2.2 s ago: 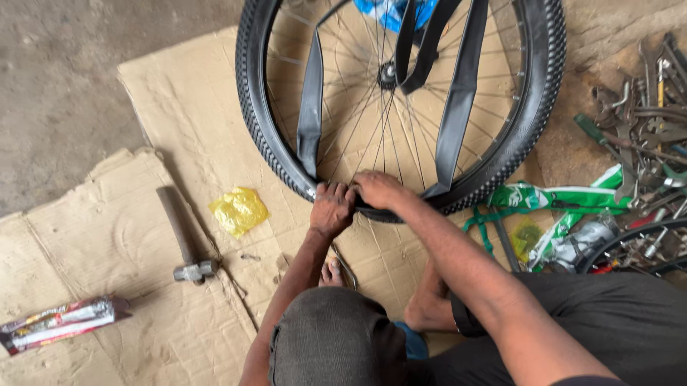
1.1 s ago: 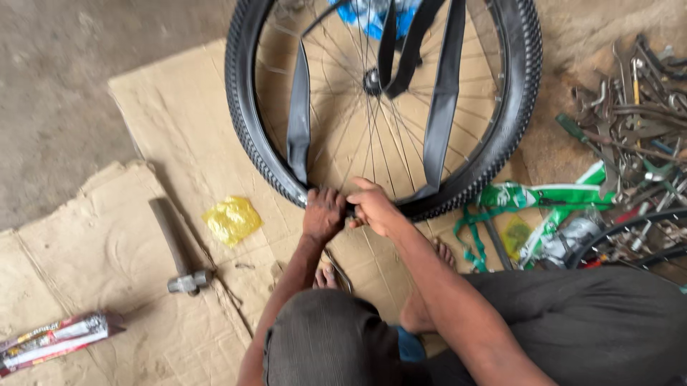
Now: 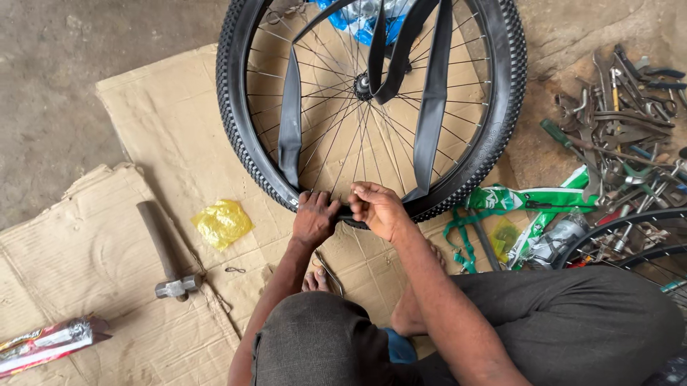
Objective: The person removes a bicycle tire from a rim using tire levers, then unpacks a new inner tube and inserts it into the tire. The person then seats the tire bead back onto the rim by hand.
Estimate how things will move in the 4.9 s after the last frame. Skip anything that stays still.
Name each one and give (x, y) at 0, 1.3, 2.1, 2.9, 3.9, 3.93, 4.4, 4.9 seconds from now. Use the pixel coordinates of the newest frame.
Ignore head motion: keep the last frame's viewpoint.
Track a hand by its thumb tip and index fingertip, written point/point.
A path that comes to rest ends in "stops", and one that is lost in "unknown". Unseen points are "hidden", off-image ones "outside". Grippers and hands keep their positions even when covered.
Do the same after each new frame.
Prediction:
right hand: (359, 188)/(353, 187) (349, 189)/(347, 186) (341, 197)/(341, 201) (339, 196)/(343, 197) (339, 193)/(342, 194) (337, 191)/(341, 195) (341, 195)/(343, 196) (341, 196)/(342, 194)

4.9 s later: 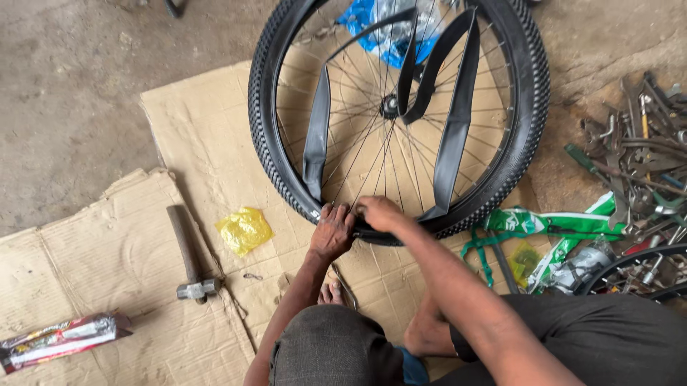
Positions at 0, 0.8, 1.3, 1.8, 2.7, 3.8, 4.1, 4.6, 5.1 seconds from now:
black rubber inner tube: (412, 114) (411, 113) (413, 112) (411, 112) (403, 122) (395, 123) (403, 121) (396, 116) (417, 132)
left hand: (351, 228)/(352, 213) (354, 232)/(353, 215) (357, 233)/(356, 218) (343, 235)/(353, 213) (332, 234)/(338, 212) (350, 241)/(352, 228) (287, 182)/(292, 171) (347, 233)/(346, 221) (339, 230)/(345, 204)
right hand: (359, 208)/(360, 206) (362, 209)/(361, 207) (359, 211)/(359, 207) (382, 225)/(377, 218) (399, 214)/(391, 213) (384, 226)/(369, 226) (398, 230)/(392, 230) (354, 232)/(365, 227) (436, 142)/(442, 123)

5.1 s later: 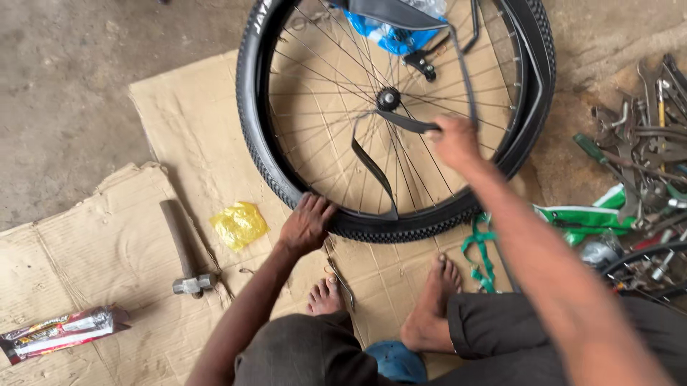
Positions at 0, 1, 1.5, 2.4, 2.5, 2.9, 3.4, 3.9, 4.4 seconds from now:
spoked bicycle wheel with black knobby tire: (388, 99) (378, 99) (377, 105) (377, 99) (380, 97) (380, 96) (380, 105) (379, 99) (375, 104)
black rubber inner tube: (408, 122) (469, 150) (476, 153) (474, 159) (475, 156) (485, 151) (486, 154) (487, 159) (431, 151)
left hand: (328, 225)/(334, 198) (288, 199)/(290, 191) (309, 217)/(311, 201) (294, 199)/(296, 195) (303, 199)/(300, 197) (330, 219)/(331, 214) (319, 217)/(318, 214) (333, 222)/(332, 221) (330, 226)/(335, 216)
right hand: (428, 132)/(434, 113) (375, 203)/(365, 204) (386, 197)/(378, 188) (366, 221)/(359, 223) (366, 222)/(361, 222) (368, 214)/(365, 211) (366, 231)/(368, 219) (366, 229)/(364, 219) (356, 232)/(354, 219)

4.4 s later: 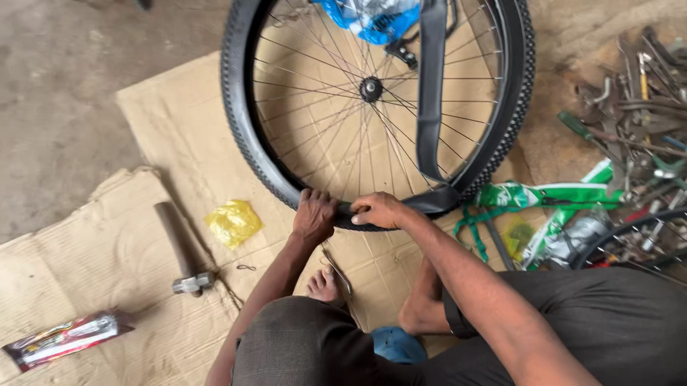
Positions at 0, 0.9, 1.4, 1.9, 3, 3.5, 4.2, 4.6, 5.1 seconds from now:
spoked bicycle wheel with black knobby tire: (370, 89) (381, 80) (377, 76) (366, 90) (381, 76) (380, 77) (372, 81) (386, 83) (383, 87)
black rubber inner tube: (429, 134) (436, 108) (431, 102) (452, 139) (440, 161) (452, 169) (436, 185) hidden hidden
left hand: (331, 213)/(336, 204) (322, 197)/(316, 194) (301, 186)/(302, 174) (317, 216)/(323, 199) (309, 203)/(318, 185) (330, 210)/(335, 198) (334, 213)/(335, 206) (349, 216)/(352, 204) (348, 213)/(352, 208)
right hand: (357, 218)/(355, 206) (350, 221)/(349, 212) (385, 179)/(371, 171) (407, 195)/(393, 199) (347, 201)/(346, 194) (376, 214)/(385, 205) (348, 214)/(357, 207) (379, 204)/(383, 197) (384, 222)/(381, 212)

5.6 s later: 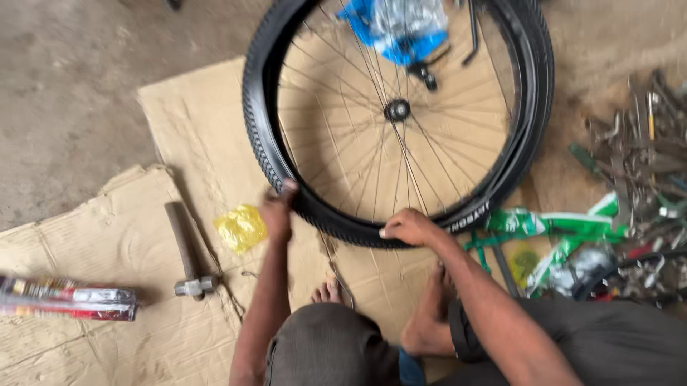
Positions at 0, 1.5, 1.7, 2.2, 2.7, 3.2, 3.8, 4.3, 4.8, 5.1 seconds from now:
spoked bicycle wheel with black knobby tire: (397, 109) (384, 95) (385, 97) (378, 96) (375, 96) (386, 91) (399, 100) (401, 108) (403, 105) (396, 103)
left hand: (289, 180)/(274, 184) (350, 224)/(343, 215) (353, 227)/(344, 218) (360, 214)/(347, 207) (329, 215)/(306, 203) (322, 196)/(310, 191) (293, 170)/(288, 165) (290, 171)/(288, 166) (290, 168)/(288, 164) (281, 143)/(262, 142)
right hand: (383, 230)/(386, 226) (361, 224)/(370, 221) (361, 225)/(371, 222) (365, 213)/(372, 212) (371, 222)/(378, 221) (346, 211)/(349, 207) (384, 227)/(387, 218) (383, 232)/(383, 225) (379, 235)/(381, 228) (349, 225)/(361, 216)

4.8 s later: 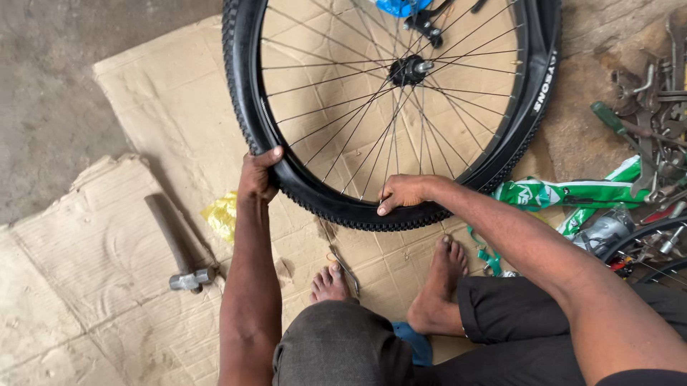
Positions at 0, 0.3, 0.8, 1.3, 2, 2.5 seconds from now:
spoked bicycle wheel with black knobby tire: (408, 71) (400, 68) (397, 49) (408, 69) (403, 73) (396, 73)
left hand: (282, 147)/(279, 141) (270, 119)/(248, 119) (294, 160)/(287, 154) (294, 157)/(282, 148) (269, 131)/(261, 119) (301, 169)/(290, 169)
right hand: (382, 217)/(383, 208) (349, 206)/(362, 196) (312, 188)/(316, 176) (369, 215)/(364, 211) (328, 203)/(338, 198) (313, 189)/(311, 174)

